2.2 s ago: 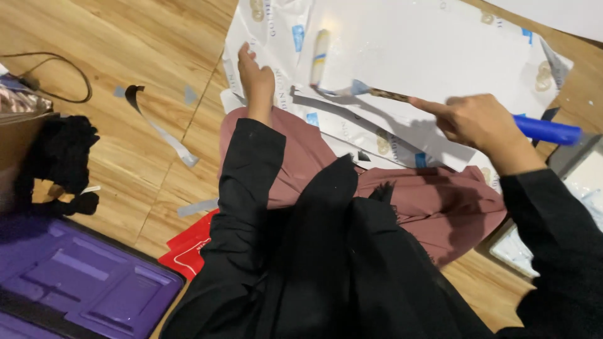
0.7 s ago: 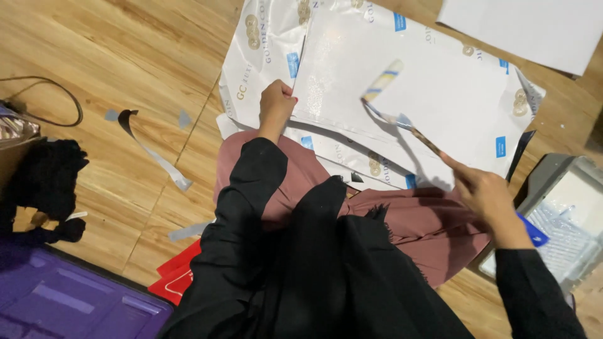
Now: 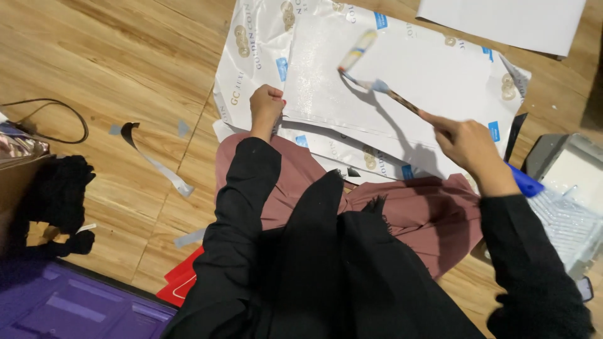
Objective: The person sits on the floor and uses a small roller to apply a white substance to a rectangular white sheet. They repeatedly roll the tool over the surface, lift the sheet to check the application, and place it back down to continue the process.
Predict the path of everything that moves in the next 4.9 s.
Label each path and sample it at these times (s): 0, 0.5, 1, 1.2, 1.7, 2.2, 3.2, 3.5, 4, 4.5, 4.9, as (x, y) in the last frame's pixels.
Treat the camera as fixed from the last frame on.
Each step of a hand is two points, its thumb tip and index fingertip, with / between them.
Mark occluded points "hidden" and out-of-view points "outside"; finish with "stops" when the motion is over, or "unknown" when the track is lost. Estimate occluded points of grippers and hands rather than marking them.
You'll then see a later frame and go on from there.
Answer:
small paint roller with blue handle: (424, 115) (386, 149) (414, 181) (438, 193) (447, 171) (445, 143) (479, 185) (477, 152) (417, 177) (442, 188) (415, 168)
rectangular white sheet: (386, 77) (388, 86) (384, 87) (382, 92) (387, 87) (390, 95) (386, 84) (386, 88) (387, 96) (388, 102) (385, 101)
left hand: (278, 103)/(282, 95) (278, 105)/(272, 92) (273, 98)/(269, 91) (275, 107)/(280, 94) (278, 109)/(277, 96) stops
right hand: (443, 131)/(422, 114) (398, 171)/(384, 148) (428, 208)/(415, 182) (450, 219)/(441, 189) (452, 199)/(445, 172) (451, 164)/(445, 140) (483, 205)/(478, 181) (478, 171)/(478, 149) (430, 204)/(419, 180) (454, 211)/(441, 187) (429, 187)/(408, 163)

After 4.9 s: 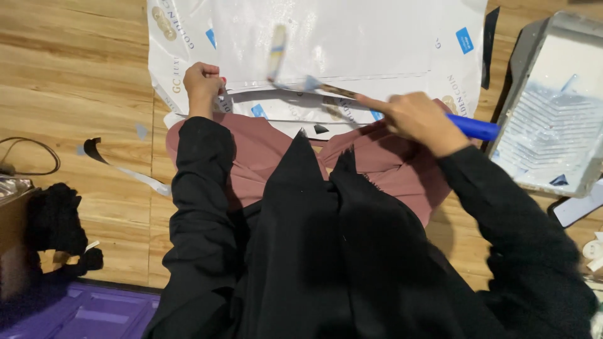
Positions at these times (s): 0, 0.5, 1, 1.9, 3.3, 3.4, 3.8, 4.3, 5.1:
small paint roller with blue handle: (372, 103) (494, 102) (535, 124) (524, 161) (524, 161) (524, 161) (524, 161) (524, 161) (520, 173)
rectangular white sheet: (322, 38) (319, 41) (321, 37) (251, 31) outside outside outside outside outside
rectangular white sheet: hidden hidden hidden hidden hidden hidden (331, 90) (331, 90) (318, 35)
left hand: (219, 85)/(217, 72) (220, 84)/(217, 74) (218, 83)/(216, 72) (228, 65)/(217, 56) (229, 49)/(221, 47) (232, 47)/(227, 46) (196, 16)/(208, 22) outside (235, 75)/(211, 51)
right hand: (389, 118)/(359, 99) (523, 115)/(487, 96) (566, 139)/(546, 119) (345, 87)/(352, 72) (382, 42)/(407, 37) (379, 44)/(402, 42) (395, 7)/(395, 4) outside (494, 186)/(514, 193)

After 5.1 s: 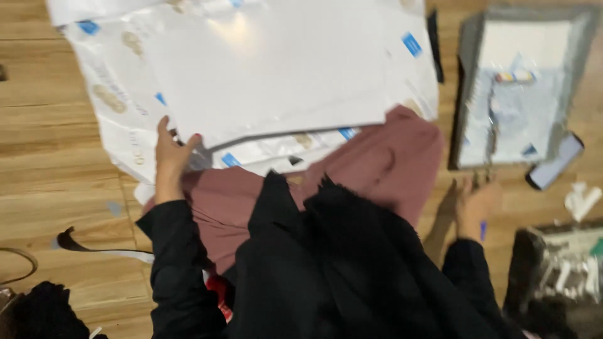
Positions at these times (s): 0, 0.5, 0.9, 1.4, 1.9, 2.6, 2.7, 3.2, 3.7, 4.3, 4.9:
small paint roller with blue handle: (491, 155) (505, 149) (492, 153) (483, 136) (287, 106) (277, 107) (319, 103) (275, 94) (300, 75) (415, 93) (424, 100)
rectangular white sheet: (269, 64) (251, 72) (260, 74) (264, 75) (267, 65) (248, 80) (248, 80) (252, 81) (246, 80) (247, 79) (250, 76)
left hand: (196, 136)/(165, 118) (193, 148)/(175, 144) (193, 146)/(176, 143) (187, 150)/(176, 144) (183, 156)/(178, 149) (117, 150)/(115, 144) (118, 146)/(117, 138) (192, 156)/(182, 145) (186, 157)/(179, 143) stops
right hand: (471, 175)/(490, 177) (496, 178)/(505, 156) (496, 182)/(492, 159) (491, 163)/(476, 132) (309, 115)/(272, 109) (296, 104)/(257, 114) (344, 104)/(299, 113) (304, 100)/(265, 102) (326, 85)/(285, 81) (437, 112)/(402, 94) (442, 122)/(415, 103)

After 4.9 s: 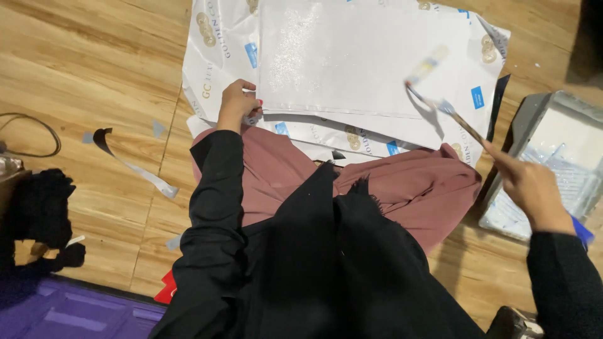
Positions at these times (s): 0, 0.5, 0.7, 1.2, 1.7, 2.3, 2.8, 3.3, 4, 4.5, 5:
small paint roller with blue handle: (486, 145) (444, 115) (468, 187) (464, 144) (473, 114) (476, 103) (466, 219) (509, 170) (491, 132) (378, 123) (377, 134)
rectangular white sheet: (356, 58) (357, 60) (362, 62) (359, 64) (362, 63) (358, 64) (358, 74) (357, 73) (357, 72) (357, 67) (351, 70)
left hand: (257, 104)/(254, 90) (259, 107)/(253, 95) (259, 106)/(254, 93) (258, 107)/(253, 94) (260, 107)/(253, 93) (259, 105)/(254, 94) (258, 105)/(254, 95) (260, 102)/(255, 94) (258, 104)/(253, 97) (245, 104)/(245, 94) (198, 67)/(206, 62)
right hand: (502, 167)/(484, 142) (437, 135)/(431, 112) (453, 210)/(448, 178) (439, 163)/(442, 138) (443, 136)/(446, 114) (452, 128)/(452, 109) (455, 238)/(457, 213) (518, 184)/(496, 156) (521, 142)/(488, 129) (413, 119)/(376, 114) (423, 148)/(391, 123)

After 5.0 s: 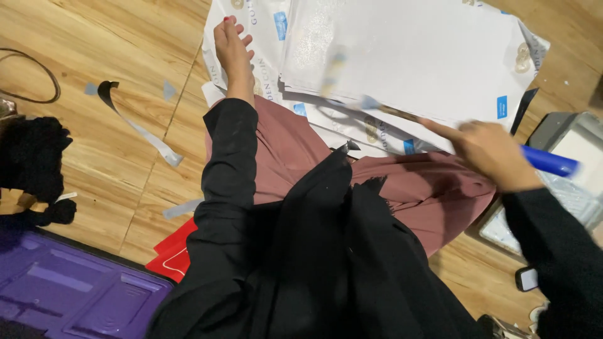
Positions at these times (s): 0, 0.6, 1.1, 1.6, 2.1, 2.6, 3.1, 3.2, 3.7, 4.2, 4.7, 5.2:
small paint roller with blue handle: (429, 123) (497, 158) (500, 156) (575, 257) (531, 214) (531, 214) (531, 214) (531, 214) (531, 214) (531, 214) (531, 214) (531, 251)
rectangular white sheet: (391, 55) (395, 51) (399, 54) (400, 61) (403, 63) (387, 48) (482, 9) (546, 2) outside outside outside outside
rectangular white sheet: hidden hidden hidden hidden hidden hidden (360, 32) (374, 35) (378, 38) (379, 32) (392, 60) (390, 62)
left hand: (226, 24)/(234, 21) (294, 62)/(284, 41) (298, 73)/(280, 44) (291, 71)/(278, 59) (287, 72)/(289, 51) (294, 62)/(294, 47) (285, 52)/(278, 40) (285, 53)/(277, 42) (293, 50)/(283, 44) (294, 42)/(287, 36) (293, 51)/(285, 49) (295, 61)/(281, 38)
right hand: (451, 149)/(423, 117) (502, 186)/(485, 155) (490, 180)/(479, 148) (535, 271)/(557, 260) (509, 192)/(510, 186) (302, 66)/(309, 54) outside outside outside outside (531, 137)/(551, 132) (491, 251)/(509, 247)

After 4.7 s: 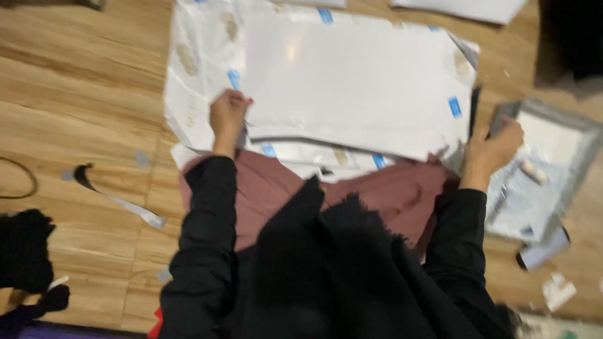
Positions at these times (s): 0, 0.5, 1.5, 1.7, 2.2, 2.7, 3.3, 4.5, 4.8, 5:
small paint roller with blue handle: (496, 205) (490, 218) (552, 214) (483, 161) (375, 110) (380, 108) (465, 135) (480, 164) (453, 180) (424, 135)
rectangular white sheet: (344, 83) (341, 87) (338, 84) (334, 79) (332, 84) (315, 79) (326, 89) (328, 82) (330, 86) (325, 83)
left hand: (249, 96)/(242, 95) (253, 106)/(234, 90) (231, 113)/(236, 108) (237, 115)/(237, 110) (241, 119)/(239, 115) (168, 97)/(175, 86) (247, 114)/(237, 110) (243, 116)/(229, 88) (243, 116)/(222, 87) (243, 116)/(221, 86)
right hand: (487, 126)/(503, 118) (484, 238)/(499, 231) (547, 245)/(551, 218) (495, 197)/(485, 171) (393, 126)/(363, 114) (397, 117)/(365, 113) (472, 153)/(452, 140) (492, 194)/(478, 170) (454, 202)/(451, 178) (429, 159)/(421, 139)

